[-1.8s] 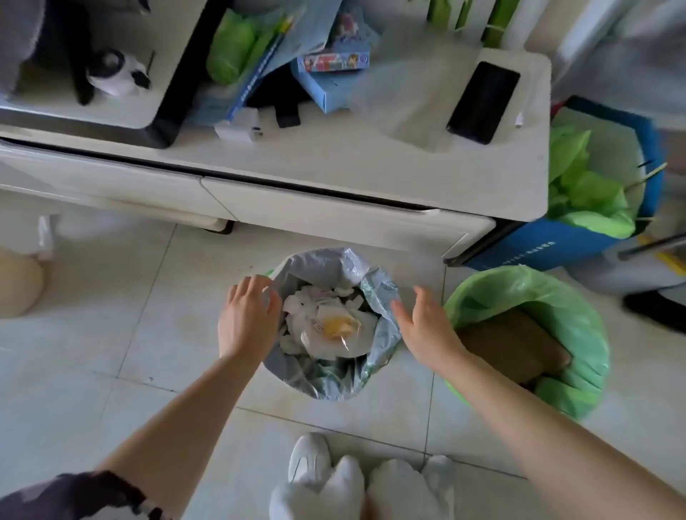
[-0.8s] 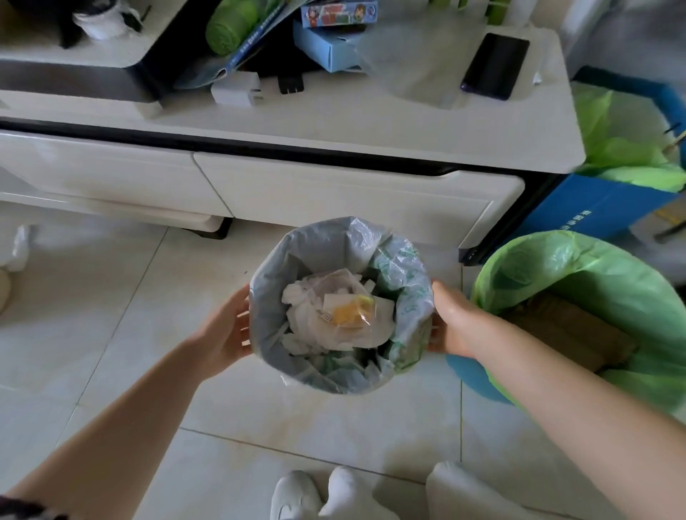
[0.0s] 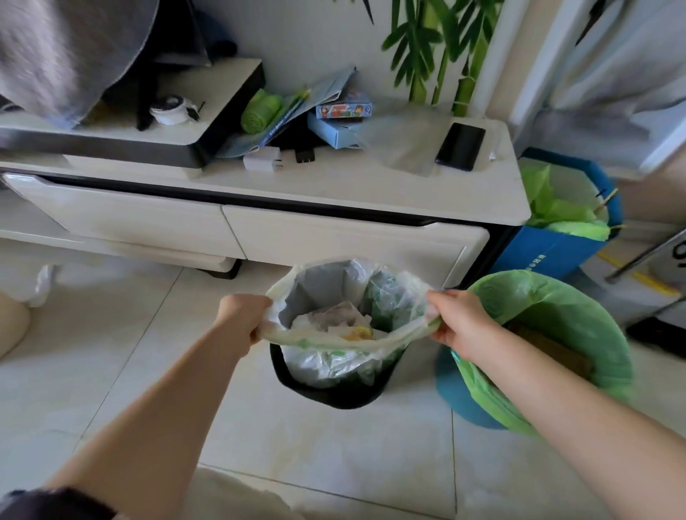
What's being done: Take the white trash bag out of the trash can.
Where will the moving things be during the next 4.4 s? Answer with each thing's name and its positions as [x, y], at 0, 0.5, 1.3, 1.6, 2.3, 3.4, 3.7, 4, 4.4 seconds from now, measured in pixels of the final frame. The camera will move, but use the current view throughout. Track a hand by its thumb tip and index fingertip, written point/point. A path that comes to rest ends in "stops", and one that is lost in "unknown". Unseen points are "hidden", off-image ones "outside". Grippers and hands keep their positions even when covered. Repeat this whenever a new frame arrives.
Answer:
white trash bag with green print: [345, 324] [341, 333] [349, 327] [349, 336] [343, 328] [326, 313] outside outside outside
left hand: [270, 304]/[267, 303] [232, 323]/[241, 326] [272, 290]/[273, 287] [245, 286]/[247, 289] [246, 313]/[256, 299] [142, 132]/[158, 116] [16, 117]/[4, 102] [68, 306]/[74, 285] [191, 433]/[193, 430]
right hand: [427, 298]/[425, 296] [458, 328]/[446, 325] [417, 283]/[415, 275] [449, 285]/[442, 280] [440, 301]/[428, 293] [533, 91]/[502, 80] unknown

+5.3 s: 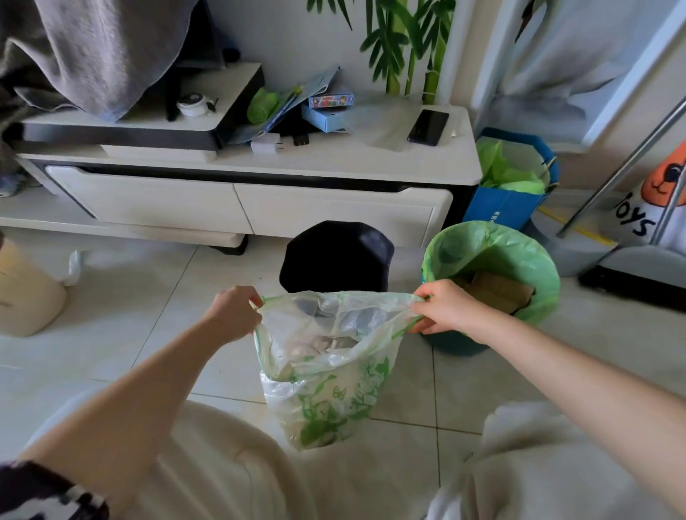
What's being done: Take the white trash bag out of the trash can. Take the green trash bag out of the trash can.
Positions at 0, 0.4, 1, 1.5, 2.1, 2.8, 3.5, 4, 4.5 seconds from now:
white trash bag with green print: [327, 365] [313, 372] [327, 374] stops
green drawstring trash bag: [491, 277] [491, 277] [491, 277] [492, 278] [499, 271] [497, 262] [505, 231] [512, 205] [531, 186]
left hand: [251, 315]/[259, 309] [276, 297]/[285, 294] [422, 268]/[423, 276] [432, 268]/[437, 280] [434, 262]/[438, 259] [410, 223]/[406, 218] [418, 165]/[427, 162] [427, 117]/[436, 115] [422, 33]/[431, 43]
right hand: [412, 304]/[407, 304] [420, 302]/[417, 305] [550, 280]/[543, 284] [542, 301]/[541, 314] [566, 286]/[565, 280] [591, 249]/[600, 250] [645, 179]/[635, 177] [676, 127]/[676, 121] outside

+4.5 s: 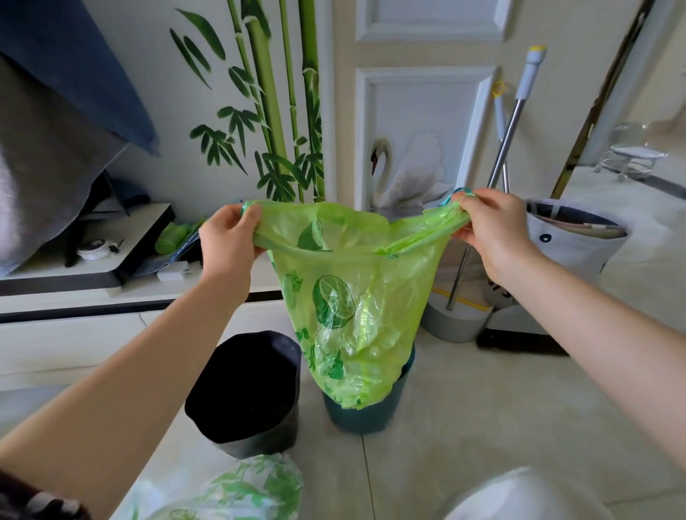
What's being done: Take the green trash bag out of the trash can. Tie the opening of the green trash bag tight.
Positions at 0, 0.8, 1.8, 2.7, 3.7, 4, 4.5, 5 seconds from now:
green drawstring trash bag: [354, 300] [329, 445] outside outside [329, 518] outside outside outside
left hand: [254, 208]/[260, 215] [230, 346]/[233, 353] [242, 488]/[233, 472] [231, 403]/[238, 423] [286, 367]/[292, 378] [335, 379]/[344, 380] [332, 444]/[336, 390] [380, 423]/[380, 424]
right hand: [455, 197]/[451, 198] [430, 324]/[419, 330] [422, 468]/[427, 482] [406, 416]/[424, 432] [380, 344]/[378, 354] [344, 382]/[347, 373] [344, 386]/[340, 382] [335, 369]/[329, 377]

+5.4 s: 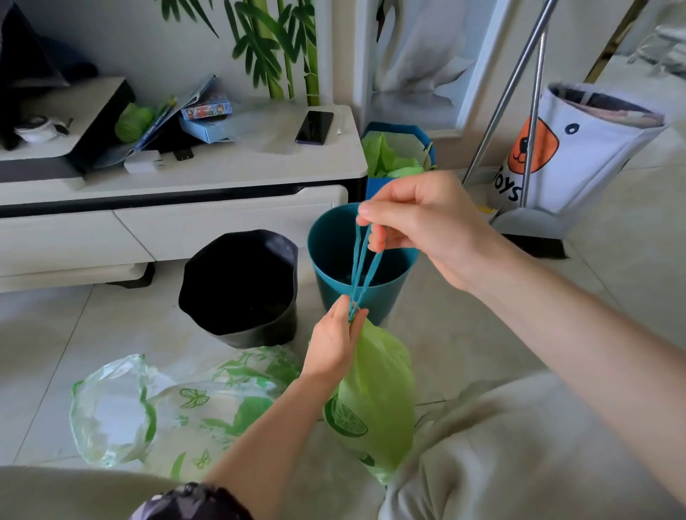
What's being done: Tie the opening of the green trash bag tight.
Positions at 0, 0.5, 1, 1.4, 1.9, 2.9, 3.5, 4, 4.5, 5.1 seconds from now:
green drawstring trash bag: [373, 399] [355, 407] [333, 414] [330, 420] [320, 413] [325, 414] [332, 417] stops
left hand: [364, 308]/[353, 319] [347, 331]/[349, 339] [327, 331]/[337, 334] [334, 340]/[337, 358] [311, 312]/[301, 344] [323, 321]/[339, 333] [326, 336]/[334, 334] [315, 347]/[313, 340] [311, 343]/[310, 340] [308, 351]/[314, 348]
right hand: [361, 209]/[363, 227] [393, 219]/[383, 224] [374, 299]/[367, 298] [321, 338]/[324, 338] [337, 317]/[335, 321] [340, 320]/[347, 336] [327, 346]/[328, 341] [328, 353]/[330, 350] [324, 344]/[317, 333] [330, 334]/[326, 328]

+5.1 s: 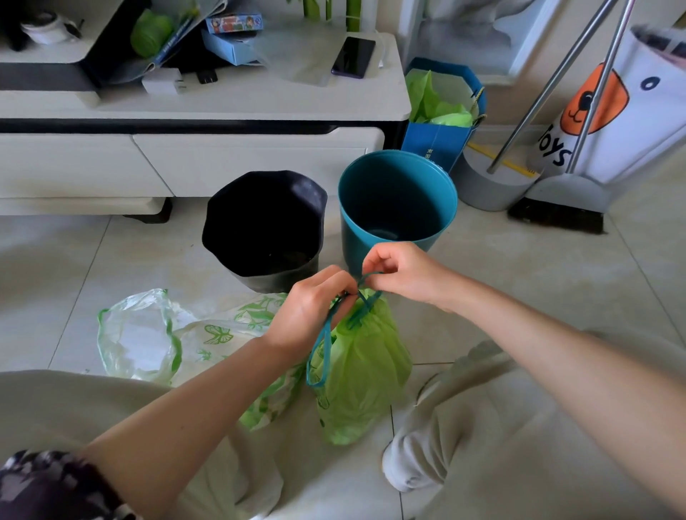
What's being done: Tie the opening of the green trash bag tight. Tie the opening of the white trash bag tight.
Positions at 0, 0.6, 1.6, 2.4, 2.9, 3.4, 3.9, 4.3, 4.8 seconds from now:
white trash bag with green print: [212, 346] [212, 346] [212, 346] [205, 369] [207, 373] [201, 358] [251, 353] [258, 352] [251, 364]
green drawstring trash bag: [361, 370] [368, 366] [379, 374] stops
left hand: [341, 299]/[349, 297] [354, 308]/[359, 298] [100, 315]/[104, 318] [142, 369]/[135, 372] [155, 364]/[146, 376] [147, 343]/[148, 355] [162, 294]/[150, 282] [157, 312]/[158, 312] [149, 315]/[149, 318]
right hand: [366, 284]/[363, 277] [416, 243]/[424, 256] [290, 291]/[288, 295] [159, 324]/[163, 323] [142, 349]/[181, 334] [186, 295]/[200, 298] [328, 295]/[335, 299] [319, 316]/[341, 281] [319, 338]/[316, 314]

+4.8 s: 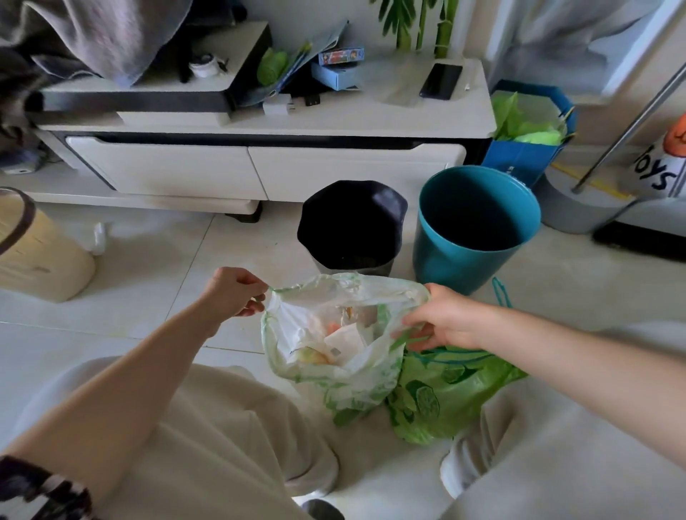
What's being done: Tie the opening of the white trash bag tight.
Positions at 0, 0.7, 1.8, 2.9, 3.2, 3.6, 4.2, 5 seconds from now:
white trash bag with green print: [338, 343] [341, 354] [326, 354] [341, 350] [338, 356] [340, 361] [347, 356] [355, 346]
left hand: [261, 290]/[261, 292] [239, 270]/[241, 274] [236, 218]/[238, 220] [327, 214]/[319, 221] [311, 221]/[324, 214] [389, 314]/[355, 256] [360, 275]/[358, 292] [355, 286]/[363, 276]
right hand: [402, 327]/[398, 306] [418, 352]/[409, 315] [400, 239]/[391, 214] [338, 235]/[324, 237] [338, 244]/[318, 240] [330, 233]/[312, 238] [365, 186]/[360, 193] [399, 186]/[387, 180]

